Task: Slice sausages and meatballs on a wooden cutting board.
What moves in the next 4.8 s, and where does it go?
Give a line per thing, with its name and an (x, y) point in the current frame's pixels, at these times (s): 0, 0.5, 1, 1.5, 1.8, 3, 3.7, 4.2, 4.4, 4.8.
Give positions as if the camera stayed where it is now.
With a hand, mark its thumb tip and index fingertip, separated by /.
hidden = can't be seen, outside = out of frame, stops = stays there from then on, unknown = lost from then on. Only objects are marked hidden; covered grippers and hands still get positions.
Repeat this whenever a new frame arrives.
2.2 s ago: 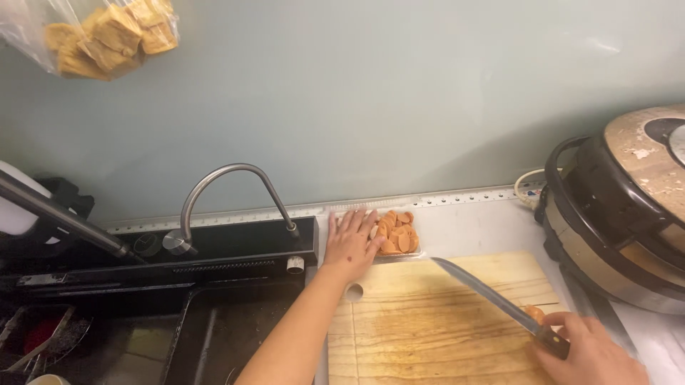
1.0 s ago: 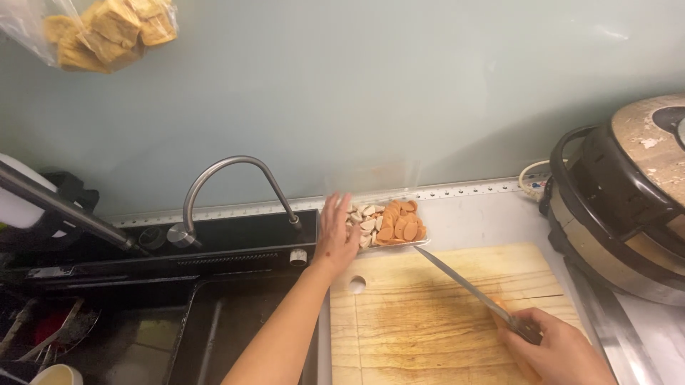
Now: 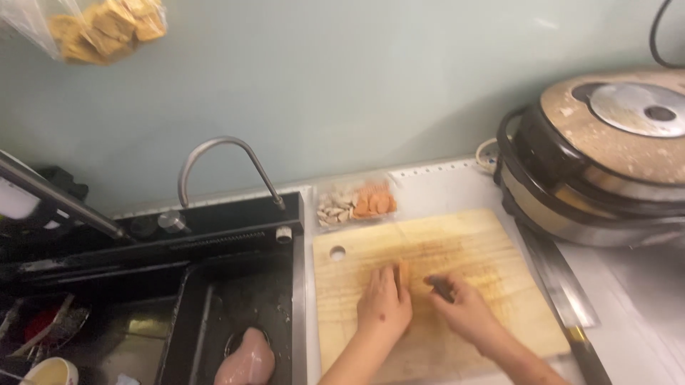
dark-handled pointed knife: (439, 284) (428, 286) (418, 280) (432, 298) (423, 284) (411, 272) (420, 276) (408, 269) (407, 270) (424, 278)
orange sausage: (404, 282) (406, 307) (405, 302) (405, 294) (406, 299) (405, 302) (405, 298) stops
left hand: (403, 283)/(394, 269) (401, 264)/(392, 264) stops
right hand: (432, 295)/(429, 280) (450, 335)/(466, 336) (439, 327)/(453, 328) (457, 345)/(475, 350) (447, 332)/(463, 335) (435, 315)/(449, 316) (447, 322)/(463, 325) (435, 311)/(449, 313) (434, 316)/(448, 317) (451, 325)/(467, 328)

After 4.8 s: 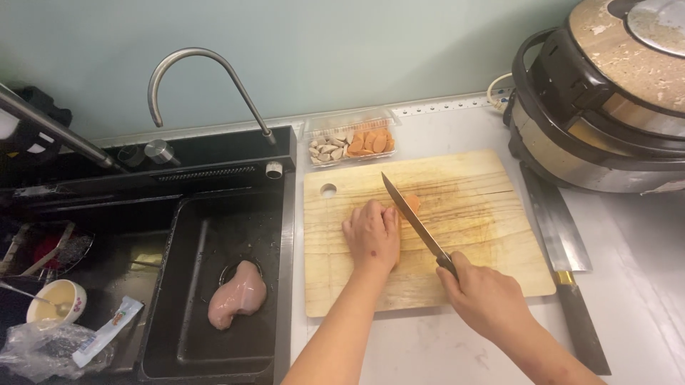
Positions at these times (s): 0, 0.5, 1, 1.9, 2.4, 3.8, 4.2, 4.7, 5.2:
dark-handled pointed knife: (418, 225) (411, 223) (421, 246) (400, 219) (416, 244) (418, 234) (409, 223) (417, 243) (406, 222)
right hand: (442, 271)/(458, 275) (435, 268)/(454, 273) (447, 295)/(465, 293) (421, 257)/(437, 274) (439, 293)/(458, 294) (441, 277)/(458, 284) (429, 269)/(447, 276) (442, 286)/(458, 290) (428, 267)/(444, 273)

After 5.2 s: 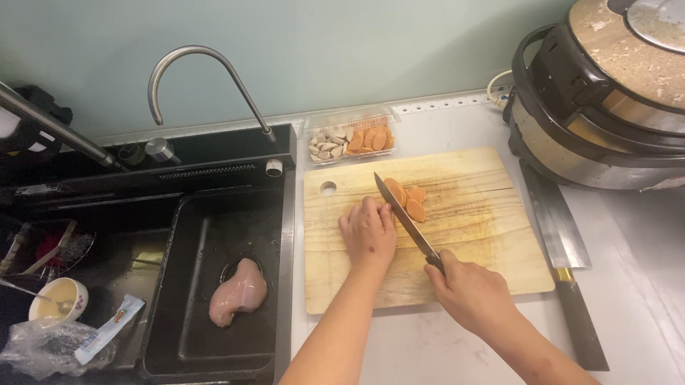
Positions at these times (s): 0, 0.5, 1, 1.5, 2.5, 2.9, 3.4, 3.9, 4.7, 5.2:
dark-handled pointed knife: (408, 221) (420, 247) (408, 224) (419, 247) (396, 218) (421, 244) (415, 235) (396, 224) (412, 234) (404, 240)
right hand: (429, 267)/(446, 273) (443, 294)/(460, 300) (429, 268)/(447, 275) (443, 291)/(460, 293) (415, 257)/(431, 275) (445, 289)/(462, 295) (440, 280)/(458, 291) (417, 262)/(431, 276) (437, 282)/(457, 290) (425, 285)/(442, 289)

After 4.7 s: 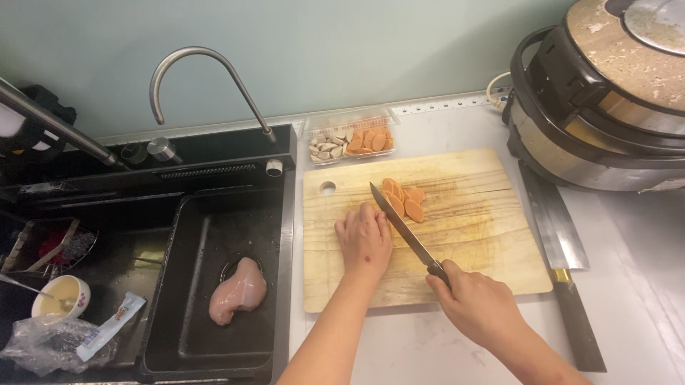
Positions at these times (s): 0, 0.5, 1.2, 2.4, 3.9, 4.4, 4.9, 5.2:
dark-handled pointed knife: (407, 232) (399, 238) (406, 229) (405, 233) (391, 230) (406, 242) (399, 241) (393, 240)
left hand: (382, 214)/(377, 218) (383, 214)/(377, 217) (386, 229)/(379, 230) (386, 231)/(380, 235) (388, 236)/(382, 238) (384, 232)/(378, 238) stops
right hand: (431, 279)/(451, 287) (419, 282)/(436, 287) (428, 278)/(448, 285) (428, 284)/(448, 289) (413, 277)/(432, 283) (427, 291)/(449, 296) (422, 288)/(442, 295) (412, 287)/(432, 293)

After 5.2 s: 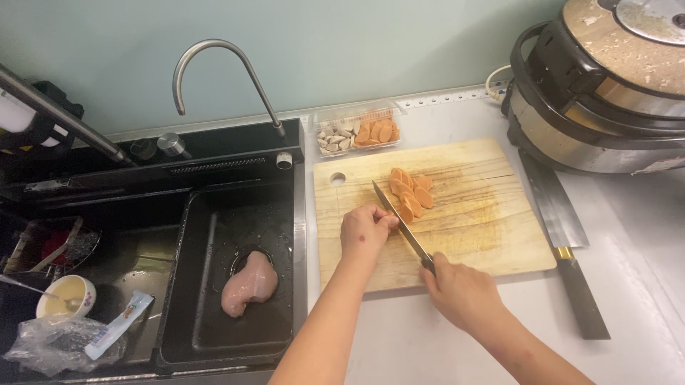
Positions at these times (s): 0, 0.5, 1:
dark-handled pointed knife: (404, 227) (413, 224) (418, 229)
right hand: (424, 270)/(443, 276) (437, 266)/(457, 275) (444, 273)/(465, 283)

